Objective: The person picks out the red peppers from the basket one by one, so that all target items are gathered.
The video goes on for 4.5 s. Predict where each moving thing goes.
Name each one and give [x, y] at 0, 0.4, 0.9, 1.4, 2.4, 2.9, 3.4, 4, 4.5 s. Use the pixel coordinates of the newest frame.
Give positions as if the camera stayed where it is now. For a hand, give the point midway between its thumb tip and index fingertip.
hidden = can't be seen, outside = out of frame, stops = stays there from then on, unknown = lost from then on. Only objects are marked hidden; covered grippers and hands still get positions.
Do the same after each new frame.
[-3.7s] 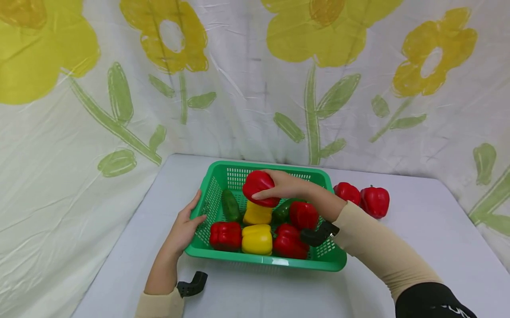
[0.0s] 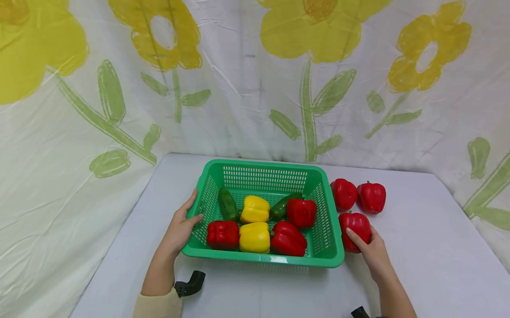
right hand: [351, 227] [349, 230] [346, 230] [346, 231] [350, 230] [359, 221] [355, 208] [344, 198] [333, 195]

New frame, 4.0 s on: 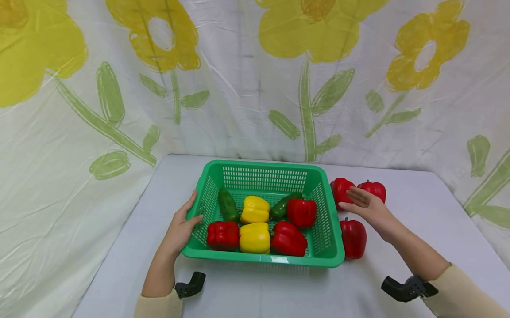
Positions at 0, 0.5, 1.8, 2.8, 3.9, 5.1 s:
right hand: [344, 198] [333, 194] [301, 201] [290, 211] [286, 216] [289, 207]

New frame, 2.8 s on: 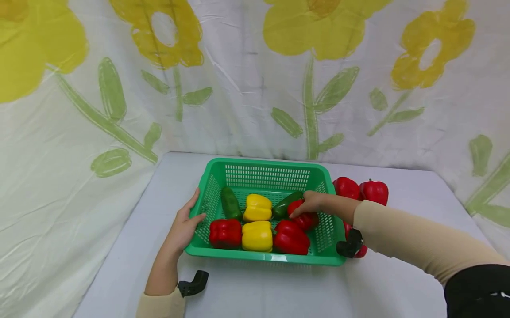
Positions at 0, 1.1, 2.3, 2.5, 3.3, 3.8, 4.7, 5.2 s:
red bell pepper: [303, 215] [302, 215] [303, 207] [305, 205] [316, 207] [325, 213] [359, 226] [378, 232]
right hand: [293, 210] [289, 215] [293, 206] [293, 202] [308, 200] [317, 205] [352, 215] [371, 220]

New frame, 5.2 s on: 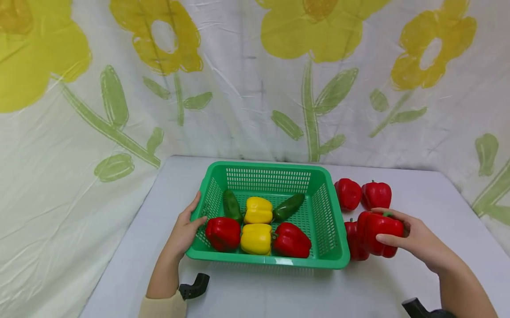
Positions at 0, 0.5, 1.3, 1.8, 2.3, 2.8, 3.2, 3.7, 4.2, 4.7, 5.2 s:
red bell pepper: [380, 234] [395, 234] [398, 239] [394, 243] [392, 242] stops
right hand: [373, 222] [390, 226] [395, 230] [390, 232] [388, 232] [392, 230] [397, 224] [391, 216] [372, 202] [351, 192] [327, 190]

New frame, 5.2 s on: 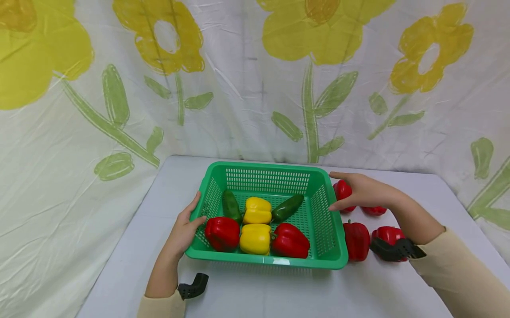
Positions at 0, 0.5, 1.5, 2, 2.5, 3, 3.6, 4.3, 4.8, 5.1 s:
right hand: [326, 191] [311, 196] [296, 216] [288, 228] [281, 234] [279, 241] [278, 246] [277, 245] [277, 245] [278, 240]

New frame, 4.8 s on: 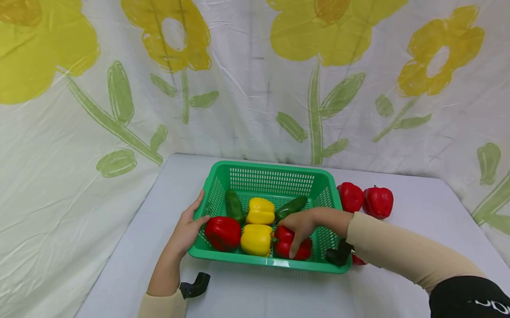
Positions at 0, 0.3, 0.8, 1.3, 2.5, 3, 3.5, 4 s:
red bell pepper: [292, 242] [294, 238] [300, 236] [298, 231] [318, 227] [333, 232] [350, 253] [367, 274]
right hand: [280, 246] [282, 241] [287, 232] [287, 228] [313, 218] [330, 226] [349, 246] [369, 266]

